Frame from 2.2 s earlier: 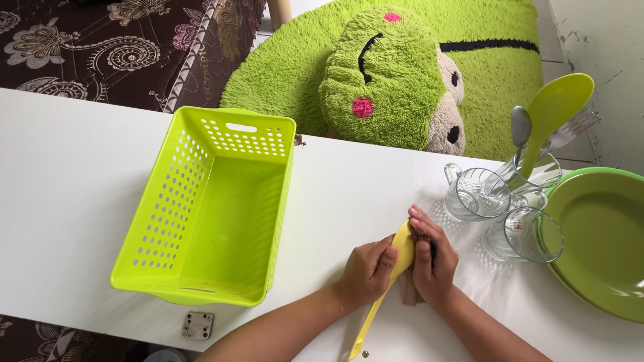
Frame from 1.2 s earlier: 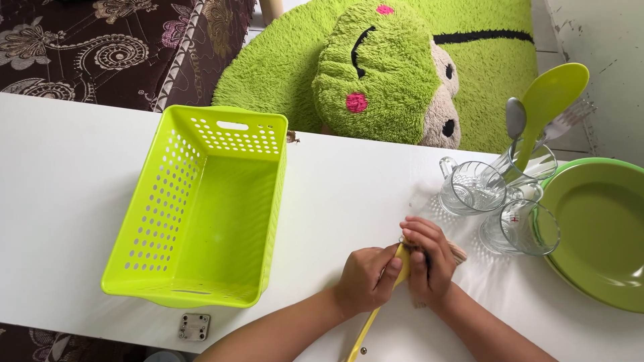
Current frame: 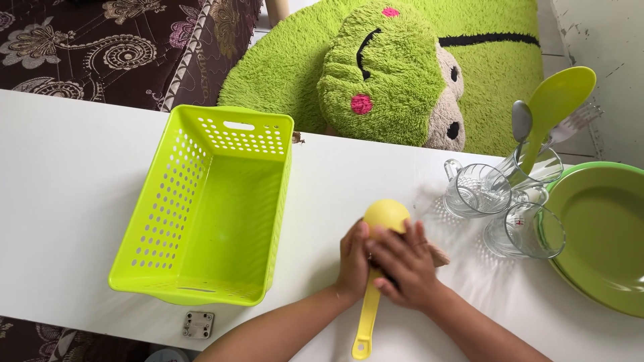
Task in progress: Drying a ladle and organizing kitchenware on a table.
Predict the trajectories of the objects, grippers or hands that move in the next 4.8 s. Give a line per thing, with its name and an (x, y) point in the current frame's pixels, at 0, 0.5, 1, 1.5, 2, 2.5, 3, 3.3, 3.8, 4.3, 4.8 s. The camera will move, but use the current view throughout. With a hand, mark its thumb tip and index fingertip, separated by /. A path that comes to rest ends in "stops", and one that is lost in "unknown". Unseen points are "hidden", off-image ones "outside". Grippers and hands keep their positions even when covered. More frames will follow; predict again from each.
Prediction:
yellow plastic ladle: (374, 279) (386, 274) (385, 284) (392, 281) (391, 276) (387, 269) (374, 279) (373, 278) (377, 283) (378, 285) (383, 287)
brown, beige and black cloth: (408, 259) (421, 260) (421, 268) (425, 272) (421, 265) (419, 262) (399, 256) (396, 258) (398, 261) (400, 258) (403, 254)
left hand: (361, 228)/(382, 234) (390, 244)/(410, 243) (404, 263)/(424, 245) (414, 270)/(427, 256) (402, 244)/(412, 238) (389, 230)/(390, 209) (371, 225)/(380, 200) (369, 225)/(381, 197) (383, 236)/(387, 205) (384, 238)/(389, 208) (386, 237)/(395, 209)
right hand: (373, 278)/(375, 241) (398, 259)/(400, 231) (411, 250)/(416, 218) (428, 238)/(419, 216) (437, 214)/(434, 208) (431, 214)/(430, 214) (381, 263)/(377, 229) (390, 256)/(390, 236) (386, 254)/(387, 234) (391, 249)/(389, 229) (398, 247)/(398, 231)

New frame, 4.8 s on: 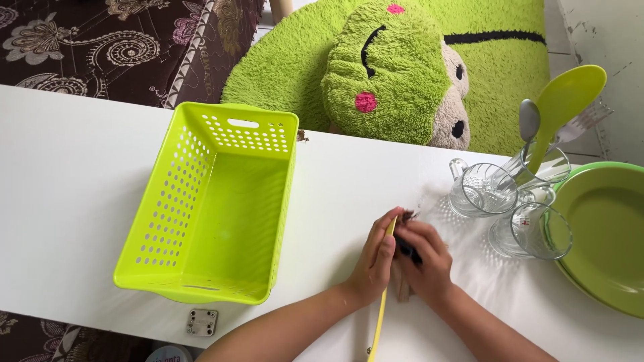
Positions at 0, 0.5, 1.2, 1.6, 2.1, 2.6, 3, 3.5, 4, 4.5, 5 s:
yellow plastic ladle: (385, 288) (382, 288) (377, 282) (380, 285) (380, 285) (379, 288) (376, 285) (373, 284) (374, 285) (373, 283) (379, 289)
brown, beige and black cloth: (406, 255) (406, 260) (400, 270) (401, 263) (401, 258) (403, 259) (401, 262) (398, 262) (398, 260) (396, 266) (401, 258)
left hand: (389, 237)/(398, 210) (390, 237)/(405, 214) (379, 228)/(390, 203) (384, 232)/(394, 209) (385, 235)/(392, 211) (385, 236)/(391, 211) (378, 231)/(387, 208) (373, 228)/(381, 204) (378, 227)/(387, 206) (374, 227)/(386, 203) (385, 236)/(400, 211)
right hand: (401, 248)/(401, 232) (401, 251)/(401, 237) (389, 262)/(384, 246) (392, 253)/(390, 236) (391, 252)/(390, 233) (391, 249)/(388, 231) (387, 253)/(381, 234) (389, 257)/(376, 235) (388, 251)/(380, 230) (383, 262)/(376, 239) (395, 256)/(390, 235)

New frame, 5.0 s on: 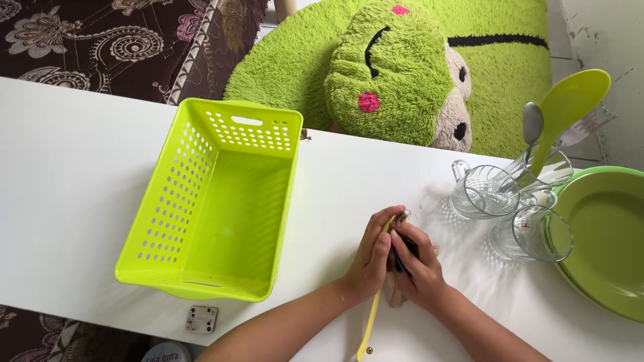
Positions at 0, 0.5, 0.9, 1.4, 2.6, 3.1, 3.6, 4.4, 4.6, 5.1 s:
yellow plastic ladle: (379, 288) (379, 288) (376, 285) (382, 287) (376, 282) (376, 283) (373, 277) (434, 214) (430, 210) (443, 230)
brown, beige and black cloth: (401, 256) (400, 252) (404, 247) (401, 259) (400, 253) (400, 253) (388, 258) (440, 237) (407, 254) (449, 231)
left hand: (387, 235)/(402, 210) (384, 232)/(399, 208) (381, 229)/(392, 205) (384, 232)/(395, 207) (370, 226)/(385, 202) (373, 226)/(390, 204) (368, 219)/(382, 196) (407, 246)/(402, 233) (401, 242)/(393, 234) (413, 256)/(406, 250)
right hand: (396, 255)/(392, 234) (395, 252)/(390, 231) (397, 244)/(388, 219) (394, 247)/(391, 225) (386, 254)/(377, 225) (392, 251)/(385, 221) (380, 262)/(377, 227) (448, 218)/(439, 209) (412, 235)/(416, 215) (469, 208)/(465, 199)

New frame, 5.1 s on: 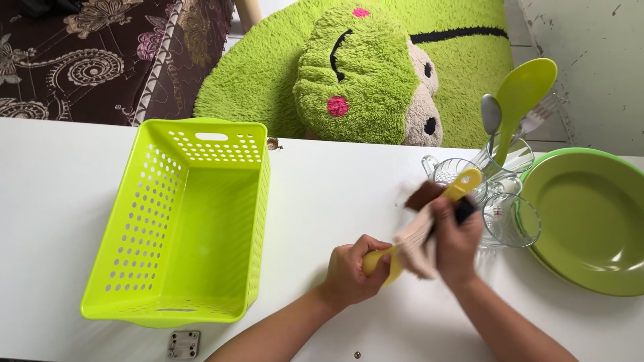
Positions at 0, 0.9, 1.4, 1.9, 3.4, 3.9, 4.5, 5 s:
yellow plastic ladle: (419, 227) (409, 221) (417, 225) (408, 219) (422, 225) (428, 233) (425, 229) (422, 229)
brown, beige and black cloth: (425, 227) (406, 230) (425, 226) (416, 244) (448, 218) (466, 215) (459, 213) (453, 216)
left hand: (391, 256)/(385, 250) (380, 249)/(376, 245) (386, 254)/(382, 250) (374, 250)/(376, 246) (392, 257)/(386, 253) (390, 263)/(388, 258) (388, 260)/(385, 257) (386, 258)/(384, 254)
right hand: (441, 203)/(437, 195) (421, 206)/(416, 196) (445, 200)/(438, 190) (432, 235)/(418, 182) (460, 198)/(467, 177) (488, 186)/(497, 176) (475, 180)/(482, 170) (465, 184)/(474, 168)

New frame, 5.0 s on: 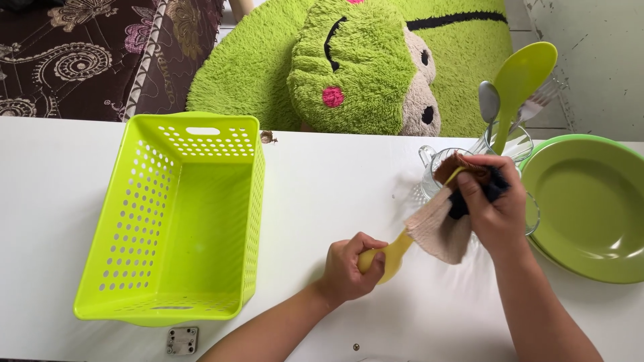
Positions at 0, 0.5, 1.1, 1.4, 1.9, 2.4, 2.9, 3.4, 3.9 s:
yellow plastic ladle: (420, 223) (403, 206) (401, 205) (407, 211) stops
brown, beige and black cloth: (450, 209) (391, 241) (398, 236) (413, 226) stops
left hand: (384, 252)/(382, 249) (378, 247)/(371, 240) (380, 247)/(372, 237) (381, 247)/(372, 245) stops
right hand: (461, 177)/(470, 161) (394, 220)/(399, 200) (405, 206)/(400, 197) (428, 195)/(423, 187) (427, 201)/(422, 190) (423, 198)/(420, 189) (431, 195)/(425, 188) (428, 200)/(424, 196) (430, 196)/(425, 192)

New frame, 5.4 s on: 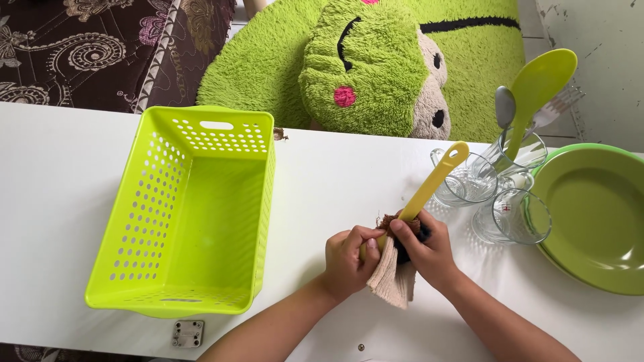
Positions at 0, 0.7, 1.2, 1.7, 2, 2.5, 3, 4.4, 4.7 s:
yellow plastic ladle: (412, 208) (417, 213) (413, 208) (421, 216) (422, 215) (418, 213) (419, 213) (416, 204) (435, 218)
brown, beige and black cloth: (396, 259) (396, 264) (400, 256) (427, 230) (427, 229) (413, 236) (413, 238) (400, 264) (446, 222)
left hand: (372, 238)/(378, 235) (375, 242)/(380, 239) (372, 237)/(378, 235) (376, 243)/(383, 244) (377, 244)/(384, 245) (377, 239)/(382, 241) (377, 240)/(384, 241) (367, 238)/(369, 222) (384, 251)/(400, 245)
right hand: (394, 225)/(393, 223) (395, 232)/(393, 229) (399, 225)/(397, 212) (445, 198)/(444, 192) (448, 198)/(440, 196) (422, 205)/(419, 194) (431, 203)/(423, 202) (414, 221)/(397, 221) (476, 193)/(462, 190)

